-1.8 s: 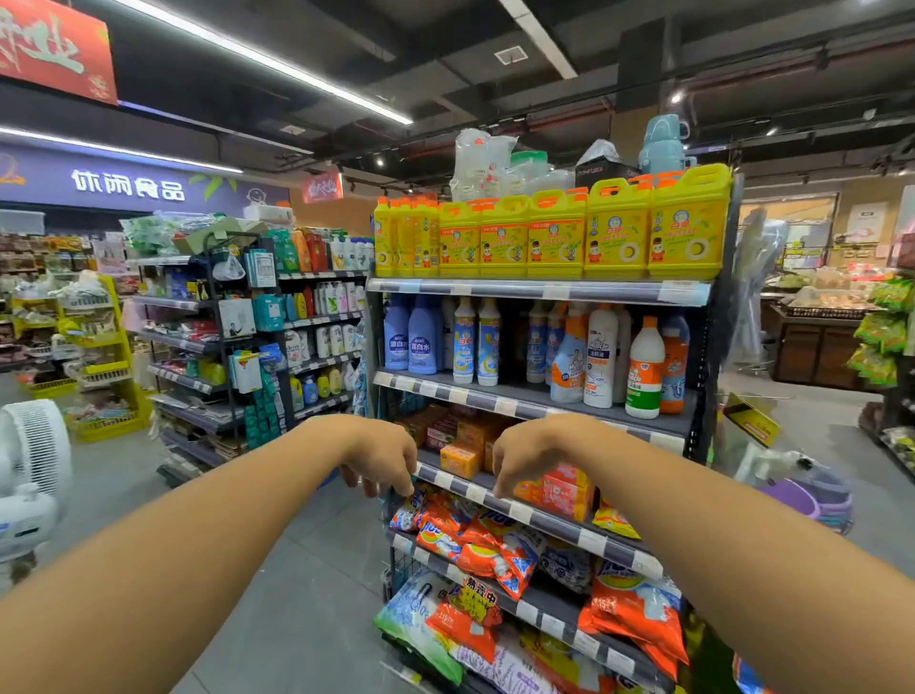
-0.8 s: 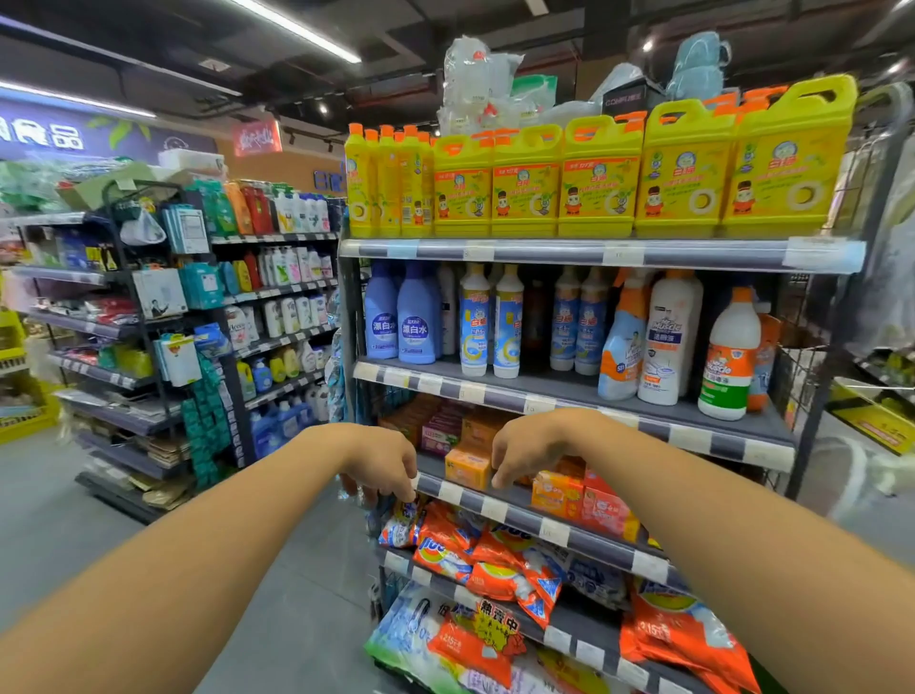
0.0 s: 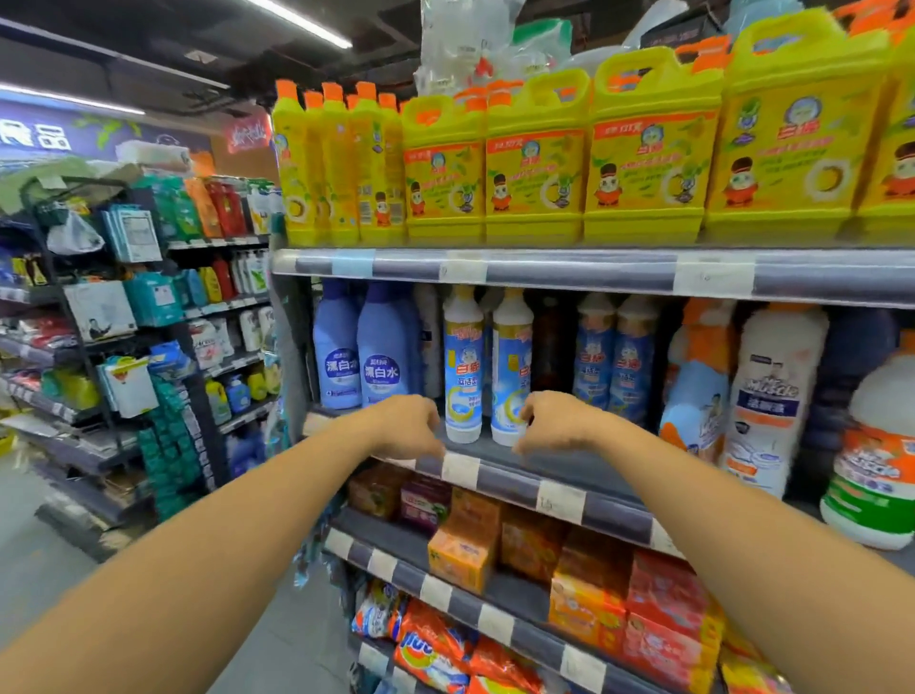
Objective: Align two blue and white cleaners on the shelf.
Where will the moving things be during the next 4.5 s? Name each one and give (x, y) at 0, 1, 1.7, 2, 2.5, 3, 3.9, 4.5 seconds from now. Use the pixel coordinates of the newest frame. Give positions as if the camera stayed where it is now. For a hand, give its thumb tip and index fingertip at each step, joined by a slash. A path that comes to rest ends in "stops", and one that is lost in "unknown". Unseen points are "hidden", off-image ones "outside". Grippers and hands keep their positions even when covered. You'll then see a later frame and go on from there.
blue and white cleaner bottle with gold cap: (462, 365) (465, 355) (463, 354) (463, 354) (462, 354) (485, 363) (579, 366) (584, 364)
blue and white cleaner bottle with gold cap: (510, 368) (514, 365) (591, 368) (621, 365) (632, 368) stops
left hand: (444, 450)/(436, 422) (486, 412)/(456, 377) (487, 409)/(453, 379) (487, 413)/(452, 381) (487, 415)/(454, 383) (506, 419)/(486, 392) (592, 426)/(578, 382) (597, 427)/(573, 395)
right hand: (514, 445)/(531, 423) (493, 412)/(517, 380) (562, 398)/(601, 384) (593, 399)/(634, 394) (601, 400)/(652, 398) (587, 418)/(648, 403) (564, 508)/(598, 480) (565, 509)/(597, 480)

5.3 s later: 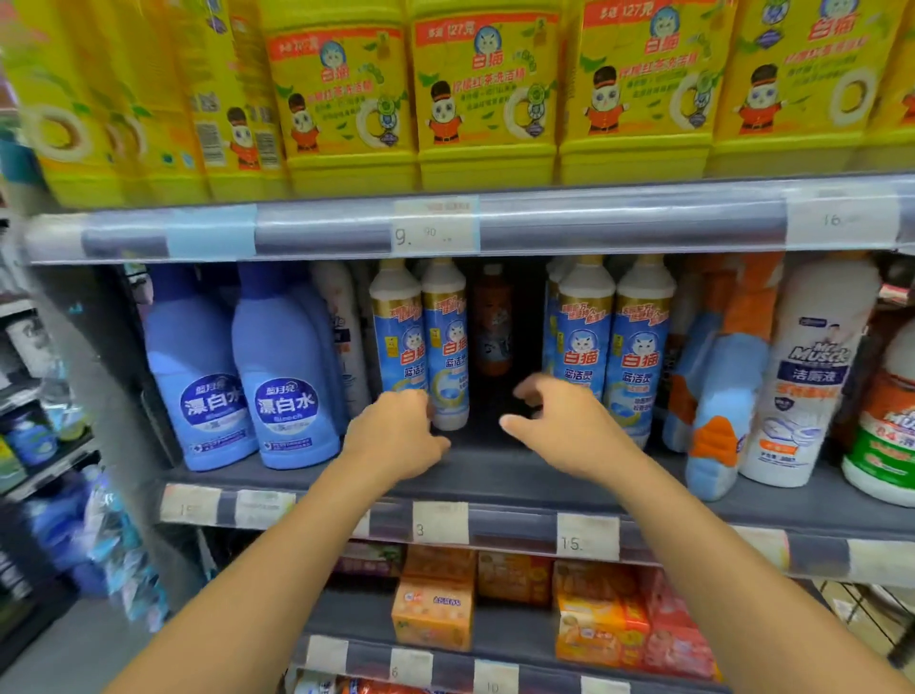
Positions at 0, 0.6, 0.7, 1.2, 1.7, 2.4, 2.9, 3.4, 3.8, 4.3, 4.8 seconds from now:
blue and white cleaner bottle with gold cap: (400, 346) (393, 346) (394, 345) (399, 352) (517, 366) (581, 371) (584, 368) (593, 366) stops
blue and white cleaner bottle with gold cap: (446, 343) (445, 342) (443, 342) (515, 363) (642, 374) (657, 367) stops
left hand: (447, 437)/(426, 410) (433, 380)/(390, 359) (436, 383)/(396, 362) (439, 394)/(406, 363) (549, 417)/(512, 366) (608, 433)/(567, 379) (601, 472)/(571, 412) (612, 469)/(582, 406) (616, 468)/(577, 399) (615, 452)/(570, 396) (617, 454)/(572, 398)
right hand: (500, 415)/(513, 388) (421, 370)/(443, 340) (422, 368)/(437, 341) (491, 376)/(525, 356) (605, 395)/(655, 385) (619, 409)/(699, 368) (615, 454)/(690, 417) (616, 458)/(690, 423) (621, 457)/(695, 420) (624, 458)/(695, 414) (630, 482)/(680, 430)

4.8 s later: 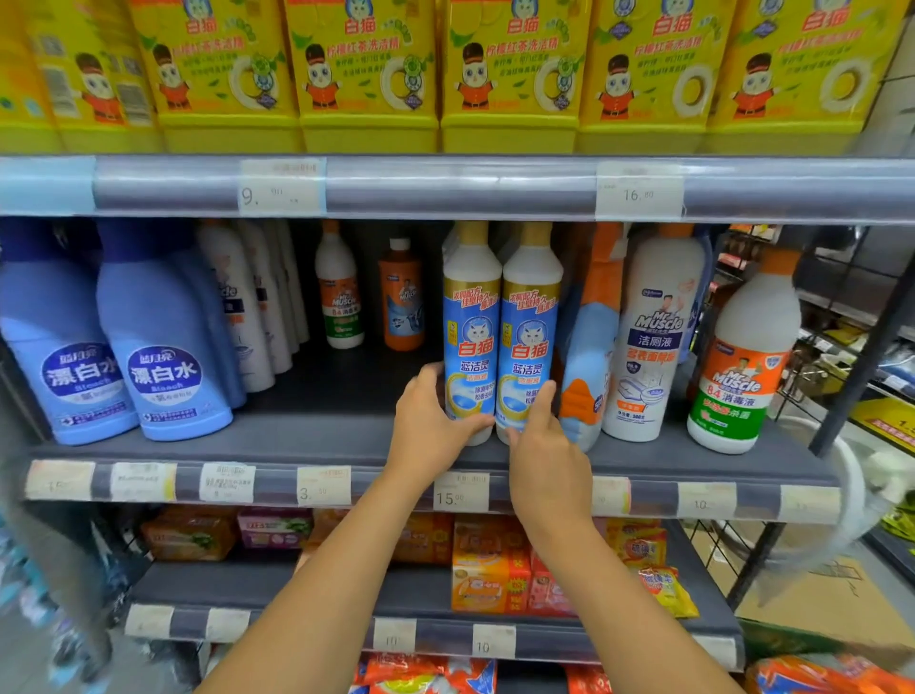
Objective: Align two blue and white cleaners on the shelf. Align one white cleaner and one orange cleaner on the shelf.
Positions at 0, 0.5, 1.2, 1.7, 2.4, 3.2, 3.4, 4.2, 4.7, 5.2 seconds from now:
white Mr Muscle bottle with orange and green label: (746, 353) (746, 353) (746, 353) (746, 353) (746, 353) (740, 356) (760, 359) outside outside outside
orange Mr Muscle bottle with white cap: hidden hidden hidden hidden (867, 342) (867, 342) (849, 343) (789, 346) outside outside
left hand: (493, 416)/(456, 366) (436, 329)/(483, 334) (445, 339)/(481, 351) (499, 416)/(480, 397) (767, 558)/(705, 490) (711, 435)/(682, 375) (703, 389)/(683, 353) (783, 398)/(727, 365) (877, 460)/(824, 400) (825, 658)/(725, 541)
right hand: (505, 442)/(549, 393) (499, 487)/(521, 427) (498, 489)/(515, 430) (611, 528)/(603, 460) (829, 541)/(816, 463) (709, 375)/(769, 338) (727, 380)/(770, 349) outside outside (899, 576)/(900, 538)

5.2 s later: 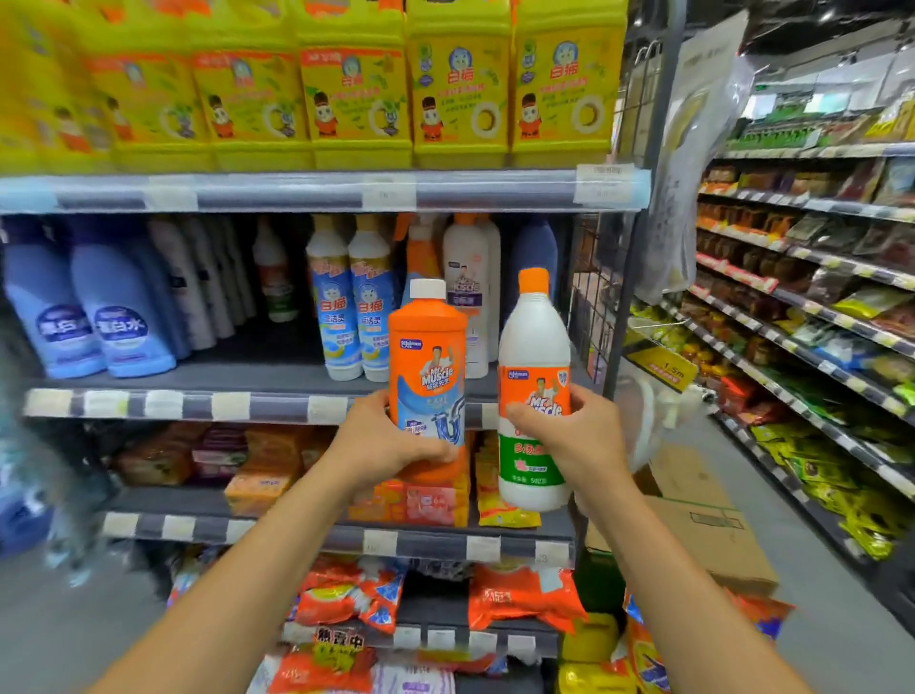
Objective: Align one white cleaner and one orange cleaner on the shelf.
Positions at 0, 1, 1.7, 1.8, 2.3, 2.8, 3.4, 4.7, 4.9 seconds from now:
white Mr Muscle bottle with orange and green label: (533, 392) (185, 420) (224, 369) (228, 364) (229, 347) (235, 333) (212, 324) (259, 277) (263, 275)
orange Mr Muscle bottle with white cap: (427, 382) (67, 427) (191, 323) (219, 312) (282, 293) (306, 288) (302, 287) (310, 288) (310, 288)
left hand: (454, 459)/(435, 408) (138, 498)/(149, 446) (229, 368)/(229, 342) (250, 356)/(250, 332) (299, 333)/(302, 304) (315, 326)/(310, 302) (305, 324)/(303, 312) (213, 385)/(234, 355) (213, 385)/(233, 355)
right hand: (504, 414)/(523, 399) (141, 469)/(197, 423) (191, 404)/(246, 367) (198, 399)/(249, 365) (207, 380)/(262, 349) (216, 366)/(267, 336) (195, 353)/(243, 329) (244, 305)/(278, 289) (248, 323)/(283, 308)

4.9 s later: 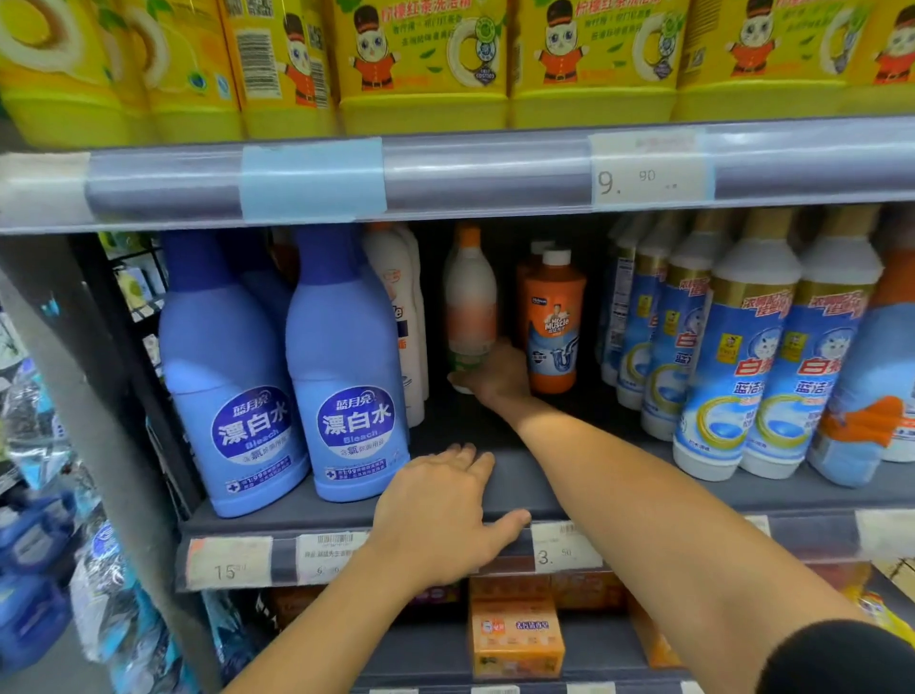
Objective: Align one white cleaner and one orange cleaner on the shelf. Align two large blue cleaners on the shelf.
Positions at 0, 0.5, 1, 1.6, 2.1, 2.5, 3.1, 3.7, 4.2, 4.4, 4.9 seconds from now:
left hand: (523, 512)/(490, 442) (525, 511)/(491, 443) (594, 546)/(551, 491) outside outside outside outside/(838, 537) outside/(586, 667) (318, 530)/(283, 479) (273, 468)/(202, 426) (287, 439)/(236, 426)
right hand: (447, 379)/(482, 351) (467, 405)/(485, 385) (752, 552)/(727, 478) outside outside outside outside outside/(785, 613) (381, 528)/(412, 446) (316, 449)/(395, 384) (306, 430)/(383, 389)

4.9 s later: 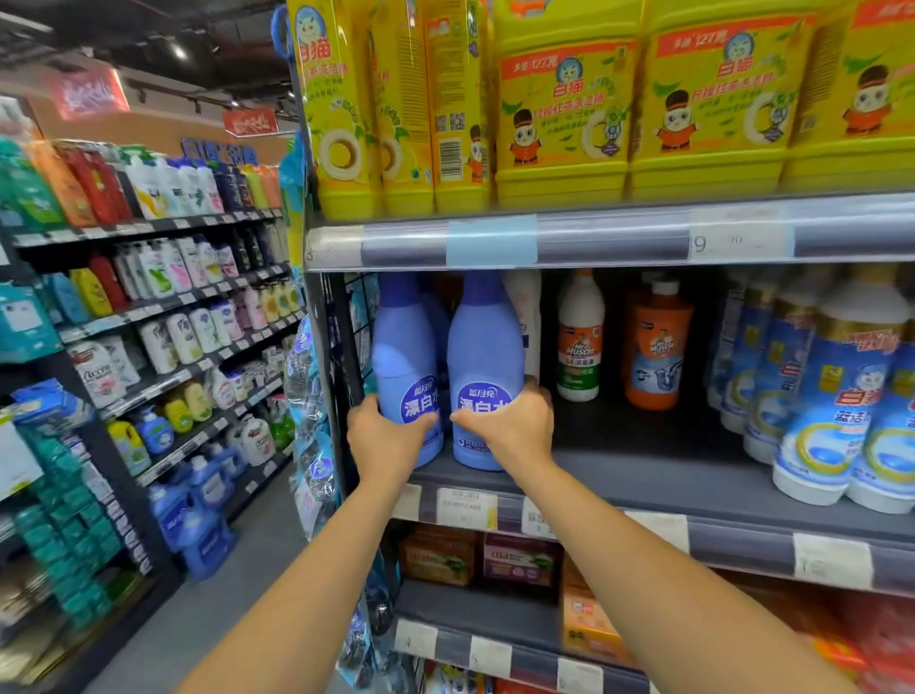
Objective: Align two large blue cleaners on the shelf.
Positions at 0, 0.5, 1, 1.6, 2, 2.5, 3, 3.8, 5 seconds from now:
large blue bleach bottle: (406, 372) (418, 362) (484, 416) (822, 567) outside outside outside outside outside
large blue bleach bottle: (486, 372) (500, 366) (600, 439) outside outside outside outside outside hidden
left hand: (436, 416)/(401, 403) (448, 406)/(420, 389) (505, 480)/(487, 441) outside/(826, 603) outside outside outside outside outside
right hand: (451, 411)/(506, 388) (469, 404)/(510, 383) (571, 491)/(616, 441) outside outside outside outside outside outside

